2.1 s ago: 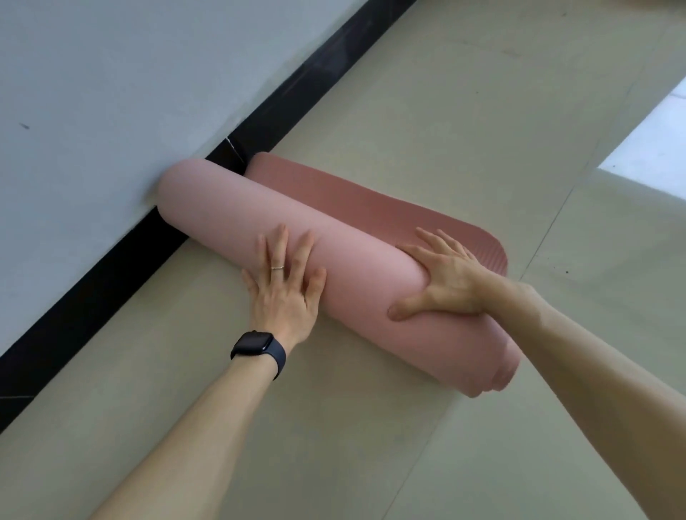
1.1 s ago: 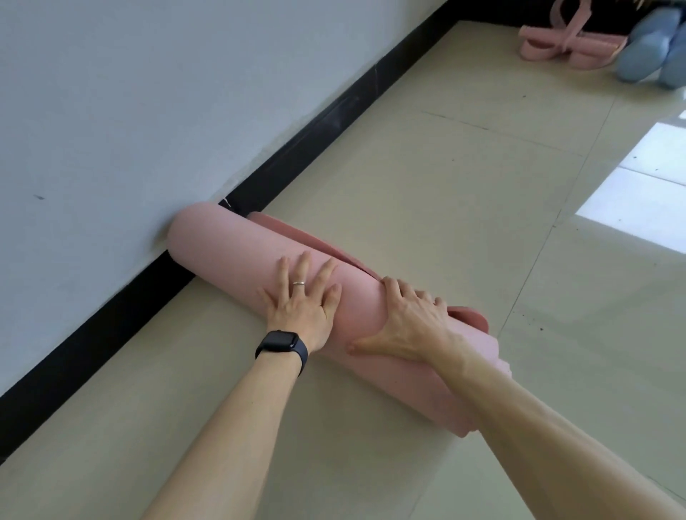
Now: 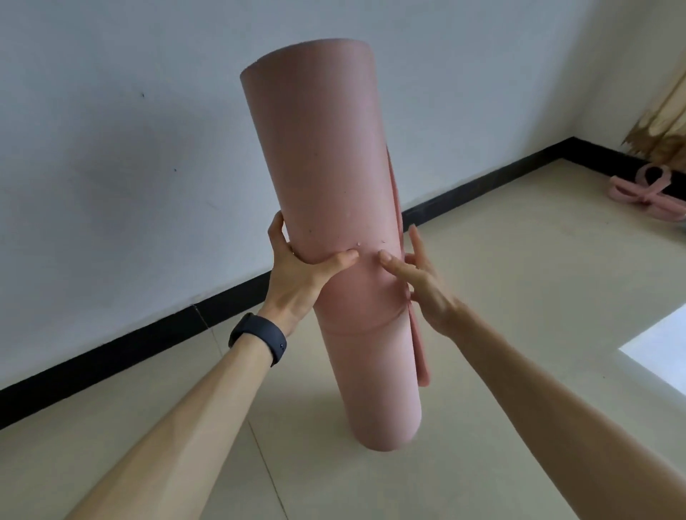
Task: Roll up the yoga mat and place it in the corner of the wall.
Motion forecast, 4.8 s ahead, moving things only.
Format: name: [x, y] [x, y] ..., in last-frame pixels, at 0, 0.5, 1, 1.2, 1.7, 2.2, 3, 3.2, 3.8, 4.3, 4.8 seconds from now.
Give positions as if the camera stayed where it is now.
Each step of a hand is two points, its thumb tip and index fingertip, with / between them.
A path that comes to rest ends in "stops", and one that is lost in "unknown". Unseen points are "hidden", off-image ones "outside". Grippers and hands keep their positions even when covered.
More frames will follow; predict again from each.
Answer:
pink yoga mat: [348, 252] [301, 214] [264, 244] [270, 247] [281, 254] [281, 249] [291, 223] [351, 279] hidden outside outside
left hand: [358, 252]/[295, 206] [302, 237]/[233, 151] [184, 63]/[140, 32] [208, 49]/[166, 37] [224, 101]/[233, 62] [221, 89]/[252, 71] [243, 133]/[256, 74] [275, 143]/[312, 75] unknown
right hand: [377, 261]/[409, 226] [320, 200]/[348, 138] [322, 76]/[294, 108] [267, 51]/[255, 94] [278, 83]/[302, 81] [286, 90]/[276, 56] [293, 125]/[295, 84] [400, 152]/[373, 104] unknown

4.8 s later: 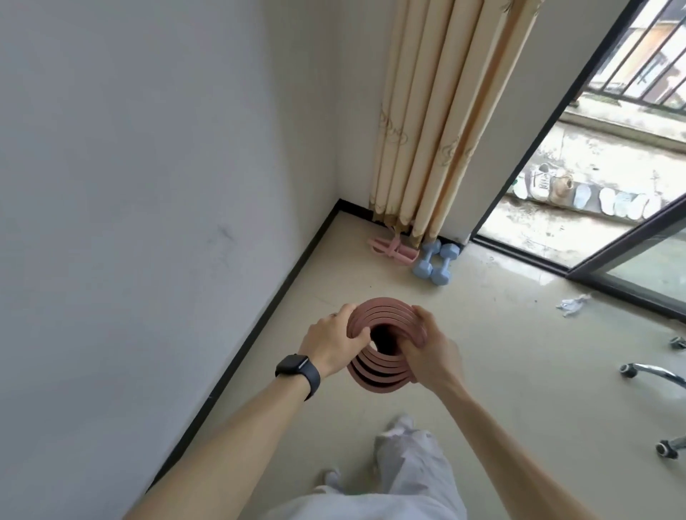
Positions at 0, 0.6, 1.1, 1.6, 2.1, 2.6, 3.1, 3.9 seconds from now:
pink yoga mat: [384, 344] [394, 213] [369, 175] [351, 170] [347, 156] [343, 153] [344, 158] [344, 158]
left hand: [370, 325]/[360, 302] [381, 186]/[365, 179] [359, 148]/[347, 147] [339, 149]/[332, 147] [343, 151]/[333, 141] [339, 144]/[330, 136] [331, 138]/[324, 133] [347, 118]/[328, 108]
right hand: [404, 334]/[413, 305] [409, 185]/[408, 168] [376, 148]/[377, 138] [355, 151]/[356, 142] [350, 138]/[357, 129] [348, 141]/[349, 132] [358, 115]/[348, 112] [388, 74]/[372, 86]

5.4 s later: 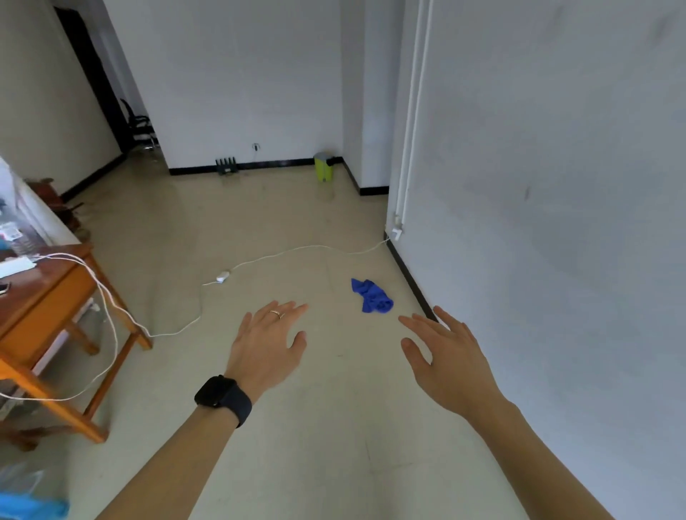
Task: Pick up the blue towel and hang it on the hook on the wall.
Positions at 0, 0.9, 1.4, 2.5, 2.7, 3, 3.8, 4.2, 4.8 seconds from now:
blue towel: [372, 296] [372, 296] [372, 296] [372, 296] [372, 296] [372, 296] [365, 266] [370, 210] [373, 171]
left hand: [300, 331]/[304, 302] [288, 194]/[292, 186] [310, 187]/[315, 184] [343, 237]/[348, 239] [341, 258]/[344, 261] [342, 281]/[346, 279] [347, 264]/[351, 264] [366, 208]/[374, 208] [382, 159]/[384, 161]
right hand: [406, 340]/[402, 318] [339, 194]/[342, 193] [350, 192]/[353, 190] [359, 243]/[363, 248] [356, 264]/[360, 268] [357, 284]/[366, 288] [368, 268]/[368, 269] [375, 202]/[374, 196] [381, 156]/[379, 152]

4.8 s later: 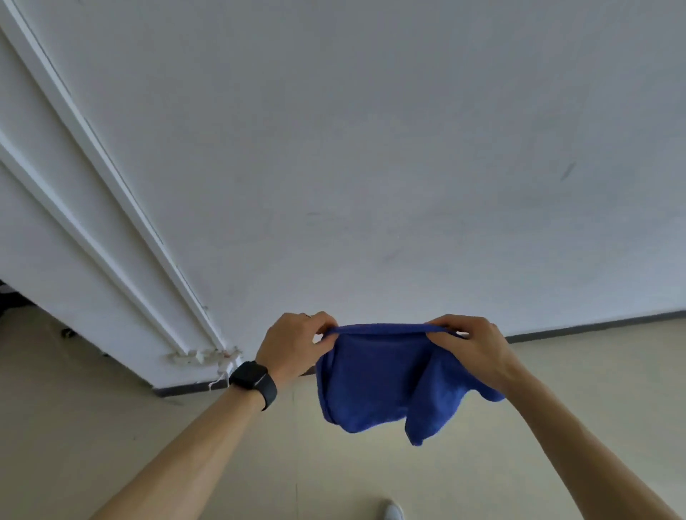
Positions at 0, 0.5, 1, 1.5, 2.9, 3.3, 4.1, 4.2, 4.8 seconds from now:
blue towel: [397, 375] [375, 335] [591, 399] outside outside outside outside outside outside
left hand: [335, 332]/[337, 328] [430, 258]/[429, 263] [556, 269]/[551, 264] outside outside outside outside outside outside
right hand: [435, 332]/[419, 333] [434, 277]/[427, 282] outside/[678, 340] outside outside outside outside outside outside

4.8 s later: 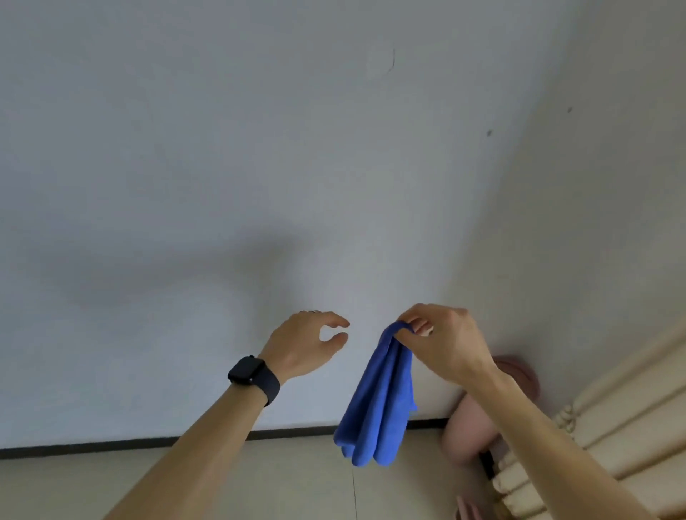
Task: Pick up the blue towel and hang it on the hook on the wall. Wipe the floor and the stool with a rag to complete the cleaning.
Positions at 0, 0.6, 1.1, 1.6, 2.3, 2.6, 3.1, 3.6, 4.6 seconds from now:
blue towel: [379, 399] [359, 290] [354, 284] [378, 224] [385, 98] [388, 120] [378, 110] [378, 110] hidden
left hand: [344, 334]/[348, 325] [348, 237]/[348, 234] [350, 230]/[355, 227] [343, 128]/[349, 129] outside outside [367, 149]/[367, 103] [336, 297]/[330, 271] unknown
right hand: [404, 333]/[397, 330] [383, 231]/[386, 243] [378, 219]/[374, 220] [385, 140]/[387, 152] outside outside [386, 155]/[391, 113] [381, 298]/[367, 278] unknown

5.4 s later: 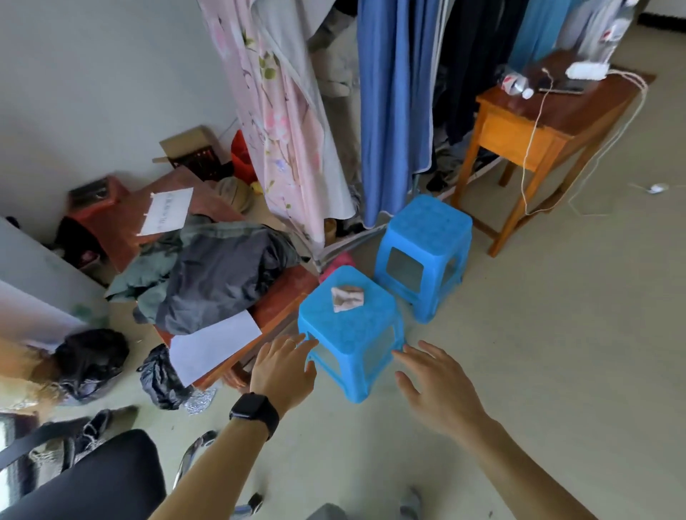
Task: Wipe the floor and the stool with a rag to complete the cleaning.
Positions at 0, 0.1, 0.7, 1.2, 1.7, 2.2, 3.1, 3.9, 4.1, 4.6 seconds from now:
small grayish-pink rag: [347, 298] [347, 298] [347, 298] [358, 293] [465, 327] outside outside outside outside outside
left hand: [313, 356]/[318, 328] [315, 338]/[320, 316] [334, 318]/[340, 302] [346, 298]/[349, 296] [455, 325]/[463, 321] outside unknown
right hand: [398, 370]/[392, 346] [386, 350]/[383, 332] [352, 332]/[361, 314] [353, 316]/[369, 311] [461, 343]/[476, 325] outside unknown

